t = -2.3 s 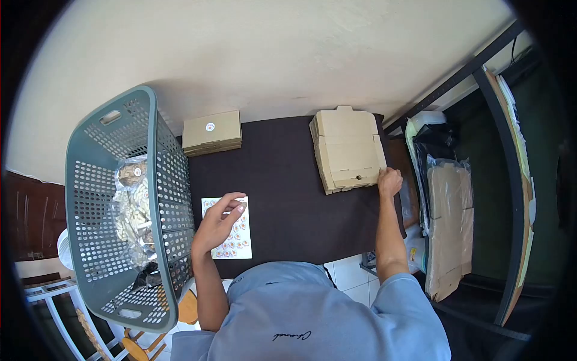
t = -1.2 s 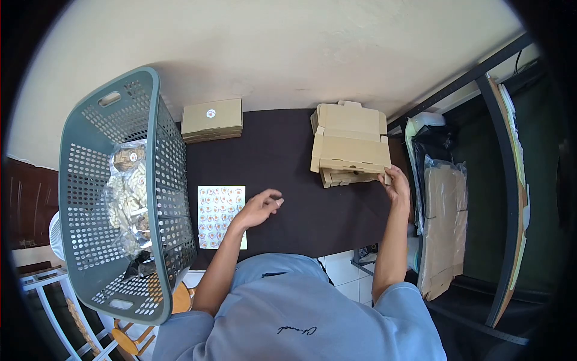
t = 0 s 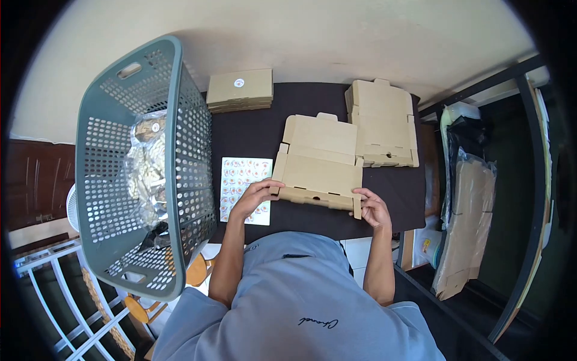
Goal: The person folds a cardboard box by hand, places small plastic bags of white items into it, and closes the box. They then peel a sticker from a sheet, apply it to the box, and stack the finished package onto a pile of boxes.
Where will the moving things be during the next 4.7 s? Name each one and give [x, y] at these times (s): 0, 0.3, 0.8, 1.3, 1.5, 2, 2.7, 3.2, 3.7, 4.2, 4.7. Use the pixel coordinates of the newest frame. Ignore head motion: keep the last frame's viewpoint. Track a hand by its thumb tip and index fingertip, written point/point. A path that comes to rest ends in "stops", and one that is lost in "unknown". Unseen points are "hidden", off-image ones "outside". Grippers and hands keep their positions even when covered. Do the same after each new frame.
brown cardboard mailer box: [317, 161] [303, 160] [304, 155] [305, 155] [306, 153] [305, 151] stops
left hand: [272, 192]/[284, 188] [265, 190]/[272, 184] [280, 189]/[285, 176] [291, 193]/[292, 180] [300, 202]/[295, 183] [296, 187]/[282, 182] [298, 189]/[295, 177] [296, 186]/[295, 183] [297, 191]/[297, 177] [301, 187]/[300, 185] [301, 189]/[299, 185]
right hand: [364, 202]/[355, 192] [340, 190]/[333, 188] [328, 186]/[326, 176] [330, 183]/[335, 182] [331, 183]/[336, 183] [333, 176]/[334, 179] [331, 189]/[331, 178] [328, 185]/[330, 178] [330, 191]/[332, 178] [322, 186]/[322, 184] [328, 187]/[326, 183]

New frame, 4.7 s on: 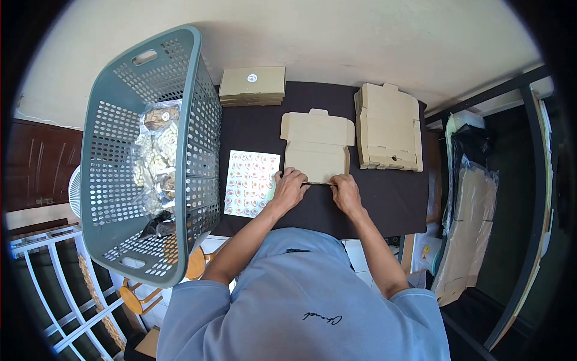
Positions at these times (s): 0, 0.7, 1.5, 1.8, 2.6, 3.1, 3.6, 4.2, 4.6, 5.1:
small plastic bag of white items: hidden hidden hidden hidden [143, 150] [172, 195] [284, 199] [299, 183] [296, 169] [295, 173]
left hand: [307, 186]/[305, 182] [307, 184]/[306, 180] [135, 209]/[137, 203] [126, 155]/[125, 154] [142, 149]/[136, 138] [169, 219]/[165, 188] [281, 204]/[284, 188] [293, 179]/[291, 174] [246, 96]/[246, 89] outside
right hand: [334, 185]/[332, 181] [336, 182]/[335, 181] [349, 184]/[350, 185] [349, 183]/[350, 185] [355, 187]/[355, 190] [310, 180]/[307, 171] [295, 187]/[295, 186] [304, 184]/[302, 180] [297, 172]/[302, 169] [298, 167]/[302, 166]

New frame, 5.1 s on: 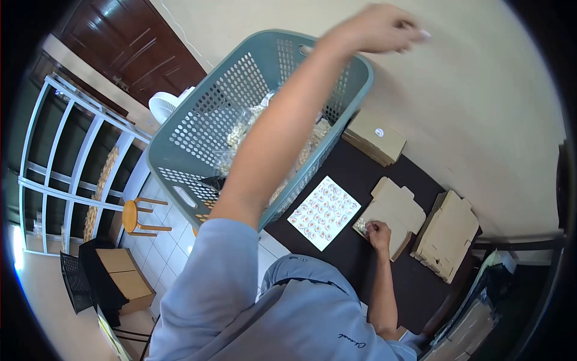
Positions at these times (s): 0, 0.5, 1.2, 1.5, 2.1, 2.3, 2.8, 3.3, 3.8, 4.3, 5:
small plastic bag of white items: hidden hidden [317, 99] [365, 139] [386, 208] [391, 208] [389, 209] [373, 218] stops
small plastic bag of white items: hidden hidden hidden hidden hidden hidden hidden hidden hidden [315, 92] [415, 195]
left hand: [428, 38]/[417, 41] [293, 123]/[297, 120] [318, 103]/[319, 95] [357, 137]/[357, 127] [379, 212]/[378, 199] [386, 212]/[383, 201] [380, 176]/[384, 166] [288, 77]/[291, 74] [314, 126]/[313, 115] [315, 102]/[318, 92] [405, 203]/[414, 183]
right hand: [368, 224]/[370, 225] [369, 225]/[373, 224] [390, 221]/[396, 213] [396, 199]/[396, 189] [399, 214]/[397, 208] [400, 224]/[406, 210] [393, 214]/[394, 210] [372, 218]/[378, 215] [372, 218]/[376, 212] [401, 218]/[405, 212] [409, 187]/[413, 194]

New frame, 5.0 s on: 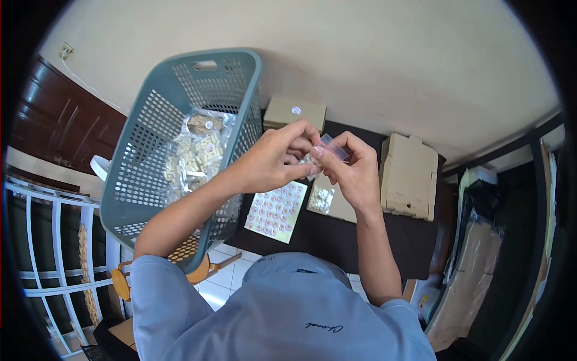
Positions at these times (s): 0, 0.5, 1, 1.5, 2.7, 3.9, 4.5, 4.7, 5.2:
small plastic bag of white items: [320, 157] [331, 167] [353, 207] [354, 213] stops
small plastic bag of white items: hidden hidden hidden hidden hidden [322, 146] [340, 168] [339, 179] [358, 199]
left hand: [316, 169]/[318, 145] [332, 178]/[330, 158] [248, 93]/[247, 83] [217, 131]/[218, 128] [243, 138]/[240, 132] [321, 146]/[321, 124] [339, 156]/[329, 161] [324, 165]/[315, 164] [201, 84]/[199, 90]
right hand: [315, 152]/[325, 155] [344, 173]/[342, 163] [356, 199]/[357, 198] [351, 206]/[351, 205] [347, 197]/[349, 196] [321, 160]/[323, 136] [343, 179]/[343, 167] [345, 187]/[345, 177] [362, 199]/[362, 194]

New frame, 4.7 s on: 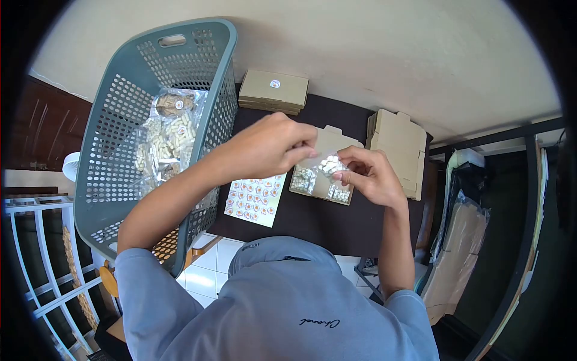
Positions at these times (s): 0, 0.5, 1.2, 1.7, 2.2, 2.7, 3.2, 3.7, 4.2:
small plastic bag of white items: [329, 165] [343, 178] [343, 183] stops
small plastic bag of white items: hidden hidden hidden [177, 68] [298, 117] [320, 152] [314, 150] [316, 159] [323, 154]
left hand: [314, 153]/[303, 151] [165, 62]/[164, 69] [218, 129]/[208, 118] [184, 76]/[180, 65] [281, 135]/[275, 120] [291, 189]/[309, 178] [289, 176]/[302, 170] [316, 147]/[312, 146] [318, 145]/[313, 148]
right hand: [336, 175]/[336, 163] [348, 179]/[347, 172] [347, 183]/[345, 176] [346, 176]/[349, 170] [327, 146]/[315, 126] [327, 146]/[317, 137] [338, 143]/[323, 135] [330, 144]/[321, 143] [324, 158]/[322, 143]

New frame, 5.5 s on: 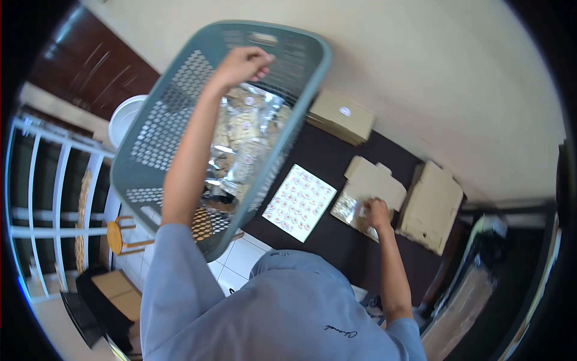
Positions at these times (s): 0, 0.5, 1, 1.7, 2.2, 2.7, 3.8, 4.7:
small plastic bag of white items: hidden hidden hidden [350, 86] [400, 188] [402, 188] [359, 219] [370, 214]
left hand: [272, 58]/[271, 62] [264, 117]/[271, 113] [275, 145]/[274, 136] [354, 96]/[352, 58] [408, 182]/[408, 164] [401, 177]/[400, 176] [274, 45]/[275, 47] [291, 140]/[285, 120]
right hand: [368, 209]/[366, 205] [371, 212]/[372, 205] [384, 219]/[387, 213] [406, 176]/[410, 169] [419, 180]/[416, 176] [400, 196]/[399, 183] [363, 222]/[363, 218] [371, 216]/[374, 207]

